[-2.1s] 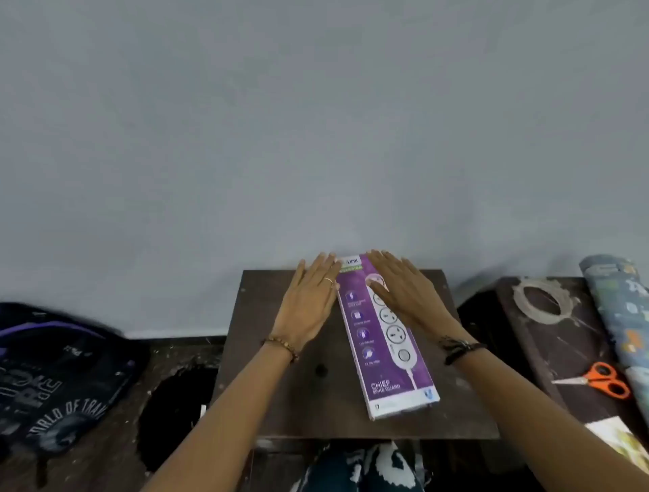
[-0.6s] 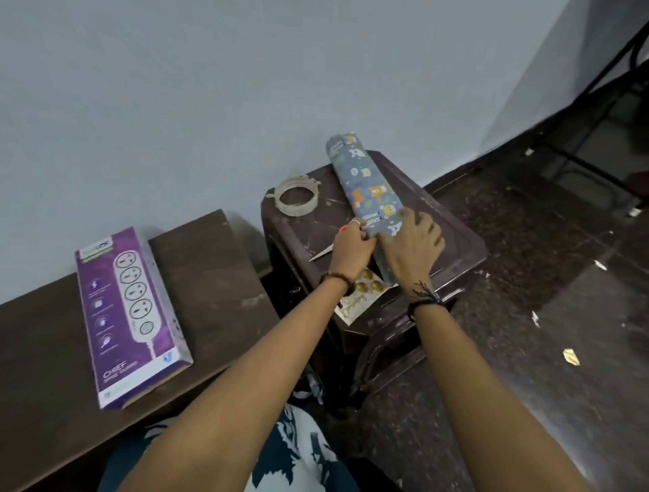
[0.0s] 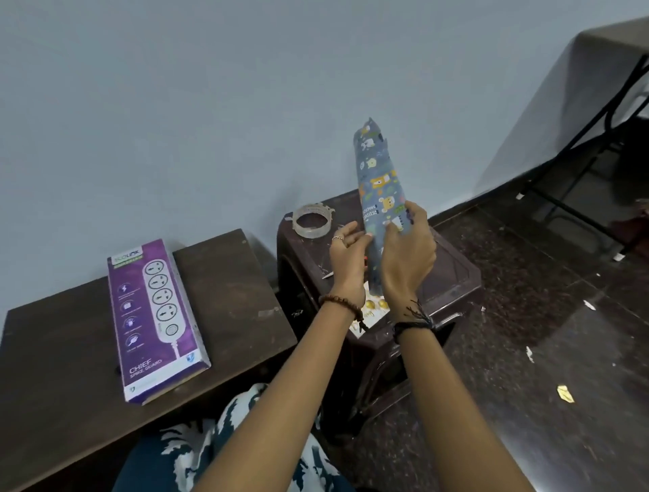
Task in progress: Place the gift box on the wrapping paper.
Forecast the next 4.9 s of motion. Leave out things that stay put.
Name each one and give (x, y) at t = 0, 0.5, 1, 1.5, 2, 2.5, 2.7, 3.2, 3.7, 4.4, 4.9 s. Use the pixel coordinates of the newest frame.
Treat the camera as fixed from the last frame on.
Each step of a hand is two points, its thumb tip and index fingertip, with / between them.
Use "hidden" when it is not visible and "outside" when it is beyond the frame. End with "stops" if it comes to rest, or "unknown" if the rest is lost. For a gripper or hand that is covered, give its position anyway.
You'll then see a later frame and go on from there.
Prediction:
purple power strip box: (155, 319) (155, 319) (154, 311) (154, 303) (122, 307) (35, 276) (24, 228) (38, 265) (164, 276) (172, 287) (102, 320)
blue animal-print wrapping paper: (379, 198) (148, 253) (138, 321) (227, 297) (209, 308) (118, 352) (101, 418) (101, 418) (101, 418) (132, 360) (168, 360)
left hand: (370, 236)/(360, 226) (163, 284)/(168, 278) (99, 349)/(122, 339) (168, 314)/(166, 304) (152, 302)/(90, 275) (75, 289)/outside outside (64, 296)/outside (73, 315)/(95, 299) (164, 363)/(168, 360) (146, 384)/(145, 382)
right hand: (394, 223)/(407, 203) (172, 335)/(169, 308) (142, 355)/(173, 311) (253, 323)/(252, 303) (228, 340)/(225, 323) (136, 330)/(143, 322) (138, 310)/(114, 320) (174, 281)/(156, 284) (149, 285)/(183, 264) (174, 278)/(188, 280) (132, 314)/(128, 330)

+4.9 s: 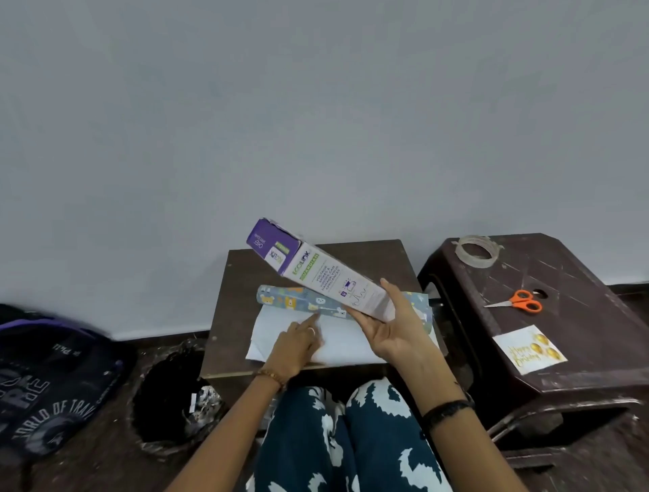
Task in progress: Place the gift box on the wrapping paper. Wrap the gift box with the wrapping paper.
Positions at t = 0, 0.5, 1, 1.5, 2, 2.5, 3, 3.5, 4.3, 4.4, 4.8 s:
purple power strip box: (330, 276) (334, 312) (342, 279) (341, 302) (338, 306) (338, 306) (339, 303) (340, 293) (325, 301) stops
blue animal-print wrapping paper: (340, 327) (350, 305) (344, 308) (343, 333) (350, 354) (347, 359) (348, 358) (348, 350) (328, 363) (327, 362) (328, 356)
left hand: (323, 338)/(316, 337) (326, 345)/(310, 315) (332, 354)/(337, 321) (345, 362)/(330, 376) (352, 402)/(351, 404) (342, 282)/(335, 272) (340, 276)/(327, 261) (325, 345)/(326, 335) (296, 368)/(306, 345) (303, 361)/(307, 344) (328, 309)/(316, 277)
right hand: (370, 277)/(360, 289) (363, 309)/(357, 317) (346, 277)/(352, 282) (346, 304)/(351, 314) (342, 311)/(349, 312) (346, 310)/(356, 321) (357, 320)/(367, 337) (348, 331)/(353, 304) (341, 338)/(340, 313) (338, 322)/(338, 302) (322, 283)/(328, 274)

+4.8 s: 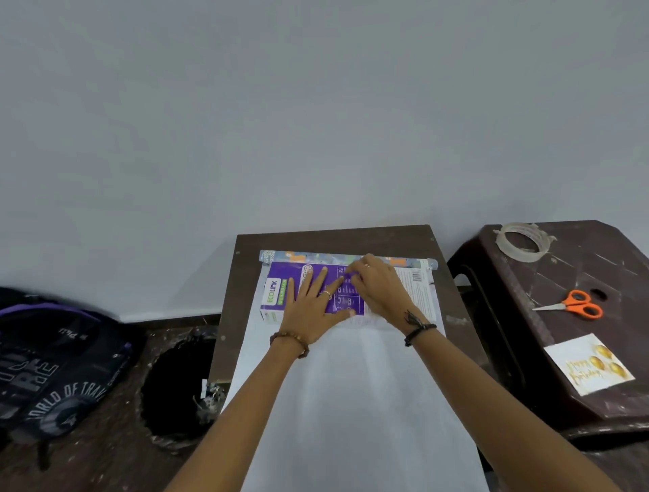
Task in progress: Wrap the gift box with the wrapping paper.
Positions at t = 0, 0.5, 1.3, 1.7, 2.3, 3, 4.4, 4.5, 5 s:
purple power strip box: (347, 292) (344, 292) (348, 288) (351, 300) (349, 322) (342, 314) (293, 334) (292, 333) (349, 305)
blue animal-print wrapping paper: (350, 360) (349, 348) (349, 342) (352, 351) (354, 375) (358, 351) (357, 354) (356, 352) (365, 359)
left hand: (351, 307)/(337, 269) (353, 303)/(335, 294) (360, 305)/(341, 268) (359, 305)/(347, 279) (349, 360)/(346, 337) (359, 365)/(353, 329) (344, 335)/(348, 316) (339, 366)/(347, 336) (361, 390)/(344, 332)
right hand: (344, 278)/(350, 266) (339, 257)/(351, 235) (353, 225)/(356, 225) (345, 296)/(358, 280) (363, 313)/(358, 313) (368, 305)/(364, 307) (364, 326)/(353, 324) (364, 321)/(355, 322) (343, 289)/(358, 263)

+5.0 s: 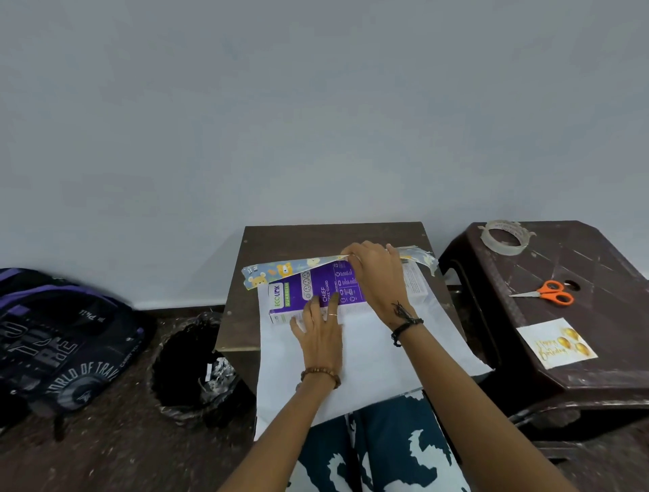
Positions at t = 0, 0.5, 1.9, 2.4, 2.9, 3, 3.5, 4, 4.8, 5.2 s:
blue animal-print wrapping paper: (353, 330) (345, 326) (347, 325) (344, 322) (344, 319) (344, 319) (344, 319) (342, 312) stops
left hand: (351, 364)/(337, 311) (341, 360)/(330, 305) (328, 344)/(341, 324) (329, 341)/(337, 320) (329, 346)/(330, 308) (331, 347)/(315, 299) (313, 335)/(307, 317) (328, 352)/(302, 311) (328, 354)/(304, 312) (332, 334)/(304, 291)
right hand: (335, 268)/(349, 248) (334, 268)/(345, 253) (359, 310)/(349, 314) (350, 315)/(353, 297) (340, 296)/(336, 276) (338, 297)/(335, 275) (344, 298)/(336, 280) (348, 292)/(335, 273) (349, 291)/(335, 274) (350, 301)/(335, 275)

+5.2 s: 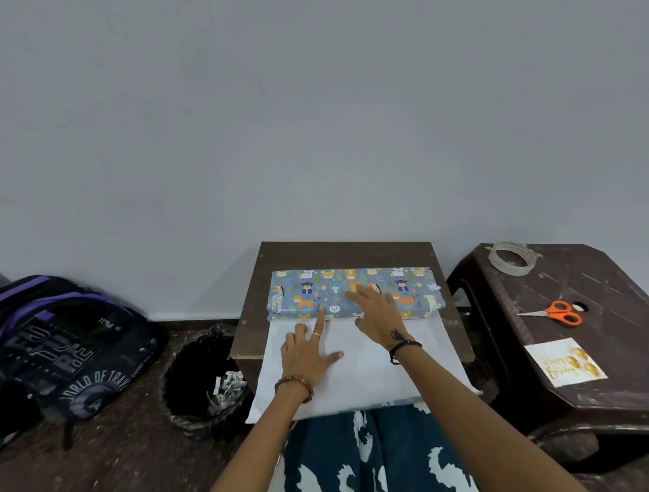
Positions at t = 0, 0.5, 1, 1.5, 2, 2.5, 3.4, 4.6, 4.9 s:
clear tape roll: (512, 259) (512, 259) (512, 259) (512, 259) (512, 259) (512, 259) (512, 259) (512, 259) (527, 260)
left hand: (342, 346)/(317, 303) (338, 344)/(317, 303) (338, 345)/(317, 303) (338, 346)/(316, 303) (340, 346)/(319, 304) (334, 348)/(296, 300) (323, 357)/(329, 327) (331, 306)/(334, 292) (335, 308)/(336, 290)
right hand: (360, 314)/(347, 289) (409, 320)/(412, 326) (408, 329)/(430, 313) (408, 331)/(427, 315) (355, 306)/(354, 286) (344, 300)/(340, 290) (345, 305)/(341, 288) (397, 287)/(389, 282) (494, 255)/(499, 248)

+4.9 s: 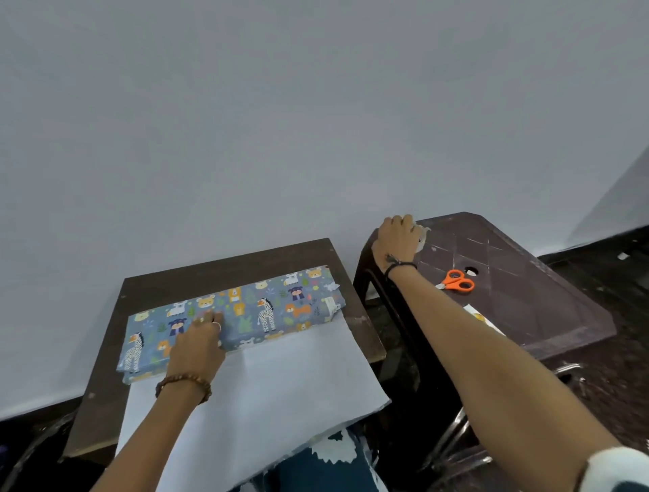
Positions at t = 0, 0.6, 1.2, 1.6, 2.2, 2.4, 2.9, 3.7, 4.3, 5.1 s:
blue animal-print wrapping paper: (241, 355) (243, 355) (240, 355) (239, 355) (242, 355) (245, 355) (239, 361) (217, 368) (217, 370) (216, 373)
clear tape roll: (416, 235) (335, 229) (312, 251) (312, 251) (312, 251) (312, 251) (312, 251) (307, 250) (339, 296) (353, 319)
orange-handled scissors: (452, 282) (452, 282) (452, 282) (442, 280) (344, 287) (346, 291) (343, 294) stops
left hand: (222, 339)/(221, 316) (225, 336)/(222, 309) (220, 336)/(219, 310) (220, 338)/(219, 311) (219, 337)/(220, 312) (217, 336)/(219, 314) (212, 339)/(213, 312) (193, 349)/(186, 312) stops
right hand: (385, 237)/(389, 229) (336, 240)/(337, 232) (356, 248)/(358, 236) (414, 288)/(434, 278) (353, 295)/(346, 282) (349, 304)/(345, 276) (323, 321)/(338, 291) (298, 257)/(310, 251) (346, 309)/(342, 311) (347, 327)/(349, 332)

